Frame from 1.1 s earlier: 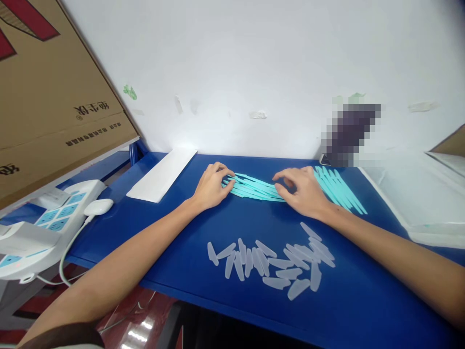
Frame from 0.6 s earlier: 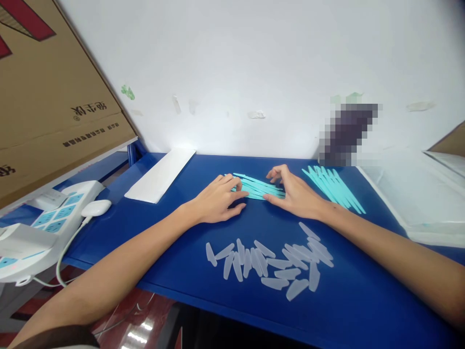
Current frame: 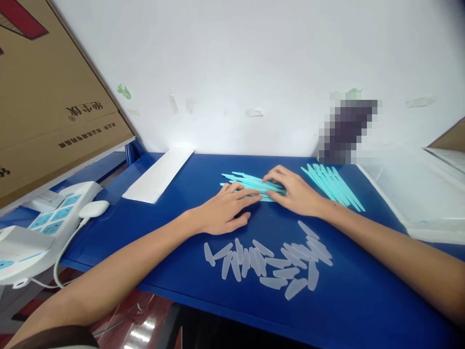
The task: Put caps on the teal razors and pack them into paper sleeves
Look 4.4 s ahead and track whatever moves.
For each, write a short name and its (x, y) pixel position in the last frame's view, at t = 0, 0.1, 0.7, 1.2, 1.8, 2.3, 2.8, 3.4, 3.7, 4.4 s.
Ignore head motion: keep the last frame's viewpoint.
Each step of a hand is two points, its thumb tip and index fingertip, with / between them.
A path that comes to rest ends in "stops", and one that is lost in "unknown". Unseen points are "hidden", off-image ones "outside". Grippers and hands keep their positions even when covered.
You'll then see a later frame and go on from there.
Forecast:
left hand: (250, 214)/(266, 200) (245, 202)/(259, 193) (226, 190)/(235, 188) (235, 200)/(247, 191) (235, 201)/(240, 194) (237, 196)/(239, 184) (243, 202)/(247, 187) (241, 207)/(246, 188) (238, 208)/(245, 190) (232, 210)/(242, 194)
right hand: (268, 191)/(263, 184) (269, 191)/(263, 184) (265, 199)/(255, 195) (264, 200)/(254, 195) (265, 197)/(256, 192) (264, 197)/(257, 194) (264, 198)/(254, 193) (264, 199)/(254, 192) (266, 192)/(258, 190) (267, 189)/(260, 187)

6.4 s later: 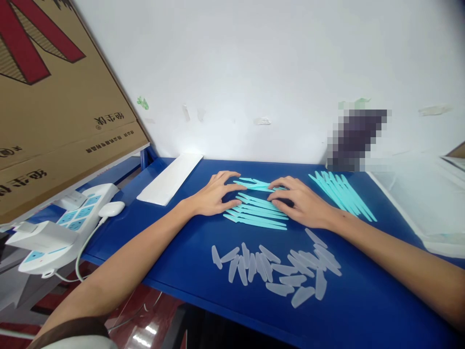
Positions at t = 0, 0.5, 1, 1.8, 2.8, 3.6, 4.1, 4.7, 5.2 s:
teal razor: (256, 223) (256, 223) (256, 223) (256, 223) (256, 223) (256, 223) (256, 223) (256, 215) (264, 212)
bunch of teal razors: (256, 203) (256, 203) (258, 203) (258, 203) (259, 203) (258, 203) (259, 204) (258, 196) (262, 194)
left hand: (242, 203)/(249, 189) (234, 187)/(238, 183) (238, 192)/(244, 185) (246, 200)/(253, 190) (250, 199)/(256, 185) (236, 178)/(242, 178) (241, 208)/(227, 204) (251, 208)/(241, 207) (255, 212)/(243, 211)
right hand: (273, 201)/(269, 205) (273, 201)/(265, 201) (274, 193)/(267, 189) (275, 195)/(269, 195) (275, 192)/(270, 187) (293, 187)/(302, 198) (280, 194)/(279, 198) (270, 204)/(269, 202) (272, 212)/(272, 213)

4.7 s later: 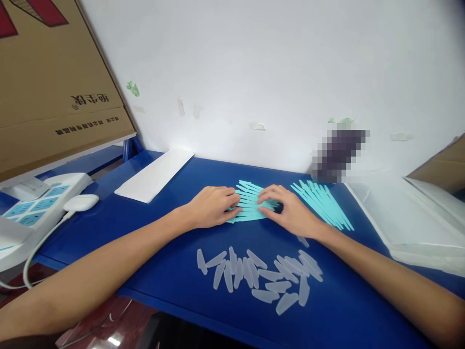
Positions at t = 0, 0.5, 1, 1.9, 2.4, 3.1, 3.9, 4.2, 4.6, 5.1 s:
teal razor: (246, 219) (253, 216) (251, 215) (269, 185) (262, 188) (253, 212) (259, 233) stops
teal razor: hidden hidden hidden hidden hidden hidden (243, 210) (245, 209) (259, 186) (266, 187)
bunch of teal razors: (249, 200) (254, 197) (260, 193) stops
translucent razor cap: (233, 260) (233, 260) (233, 260) (235, 176) (235, 182) (236, 197) (238, 219) stops
translucent razor cap: hidden hidden hidden hidden hidden (245, 265) (245, 265) (243, 259) (251, 194) (225, 174)
left hand: (241, 211)/(230, 210) (244, 216)/(232, 214) (242, 244)/(239, 236) (233, 180)/(231, 178) (233, 181)/(233, 181) (243, 215)/(248, 215) (234, 261)/(236, 255) (236, 256)/(234, 253) (238, 199)/(246, 184) (226, 170)/(223, 174)
right hand: (260, 209)/(259, 207) (261, 217)/(261, 218) (260, 217)/(260, 219) (279, 188)/(278, 195) (276, 191)/(275, 199) (267, 206)/(270, 214) (260, 209)/(260, 212) (264, 202)/(264, 210) (277, 190)/(273, 194) (277, 191)/(270, 191)

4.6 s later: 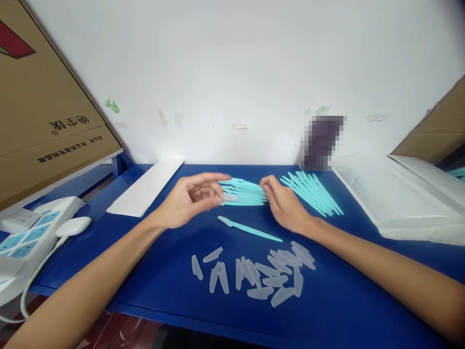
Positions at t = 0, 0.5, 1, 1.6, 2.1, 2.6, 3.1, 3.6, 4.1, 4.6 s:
teal razor: (248, 185) (255, 185) (249, 184) (243, 200) (247, 218) (243, 218) stops
teal razor: hidden hidden hidden hidden (241, 204) (237, 204) (236, 206) (240, 187) (236, 192) (238, 198)
translucent razor cap: (228, 197) (210, 179) (217, 182) (217, 198) (218, 206) (219, 214) stops
translucent razor cap: (213, 256) (213, 256) (213, 256) (213, 256) (213, 256) (207, 250) (200, 205) (206, 180) (209, 183) hidden
left hand: (222, 202)/(228, 186) (211, 174)/(210, 179) (214, 180)/(213, 182) (229, 199)/(229, 200) (224, 213)/(226, 208) (217, 254)/(212, 246) (205, 214)/(205, 214) (205, 176)/(206, 181) (205, 175)/(204, 184) (222, 191)/(220, 195)
right hand: (264, 187)/(261, 191) (264, 188)/(259, 189) (263, 187)/(261, 191) (258, 194)/(257, 199) (258, 198)/(258, 203) (252, 204)/(254, 207) (253, 204)/(255, 208) (256, 196)/(261, 202) (255, 199)/(260, 204) (255, 201)/(259, 206)

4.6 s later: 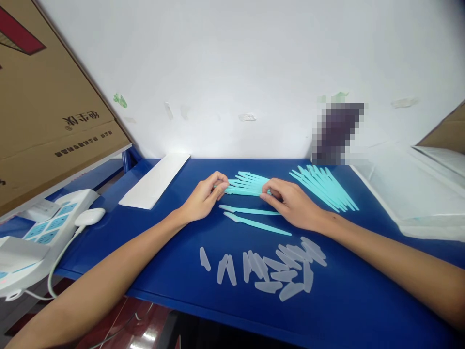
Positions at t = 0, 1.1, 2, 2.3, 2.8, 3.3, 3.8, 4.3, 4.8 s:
teal razor: (246, 192) (244, 203) stops
teal razor: hidden (244, 194) (267, 153) (278, 146) (269, 153) (246, 179) stops
translucent razor cap: hidden hidden (301, 228) (305, 226) (215, 174) stops
left hand: (229, 184)/(227, 188) (250, 224)/(251, 225) (288, 220)/(305, 226) (295, 216)/(304, 224) (217, 178)/(215, 173) (216, 174)/(214, 175) stops
right hand: (262, 195)/(267, 200) (264, 194)/(265, 198) (279, 168)/(281, 174) (287, 162)/(289, 170) (282, 173)/(284, 178) (272, 184)/(272, 187) stops

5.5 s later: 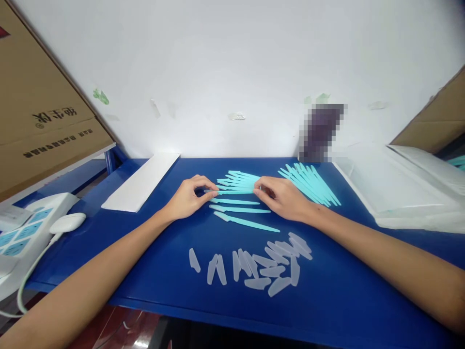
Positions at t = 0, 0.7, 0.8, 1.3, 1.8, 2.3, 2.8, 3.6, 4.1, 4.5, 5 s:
teal razor: hidden (237, 190) (237, 190) (238, 181) (235, 180) (238, 179) (235, 181) (237, 196) (241, 201) stops
teal razor: hidden hidden hidden hidden hidden hidden hidden (241, 186) (244, 193) stops
translucent razor cap: (221, 215) (220, 222) (219, 230) (219, 230) (219, 230) (219, 229) (219, 229) (219, 229) hidden hidden hidden
translucent razor cap: hidden (253, 267) (253, 267) (255, 268) (251, 234) (208, 173) (209, 176) hidden hidden (215, 196) (215, 196)
translucent razor cap: hidden hidden hidden hidden (243, 259) (243, 259) (243, 259) (243, 259) (243, 259) (244, 255) (249, 245)
left hand: (219, 192)/(219, 194) (229, 231)/(227, 225) (236, 245)/(236, 235) (256, 278)/(259, 262) (247, 232)/(247, 235) (207, 173)/(208, 170) (207, 173)/(209, 172) (219, 188)/(222, 189) (239, 231)/(243, 229) (249, 268)/(249, 262) (250, 243)/(249, 246)
right hand: (256, 191)/(259, 196) (256, 190)/(259, 193) (256, 190)/(259, 193) (256, 185)/(260, 191) (258, 186)/(260, 190) (261, 183)/(263, 187) (260, 184)/(261, 189) stops

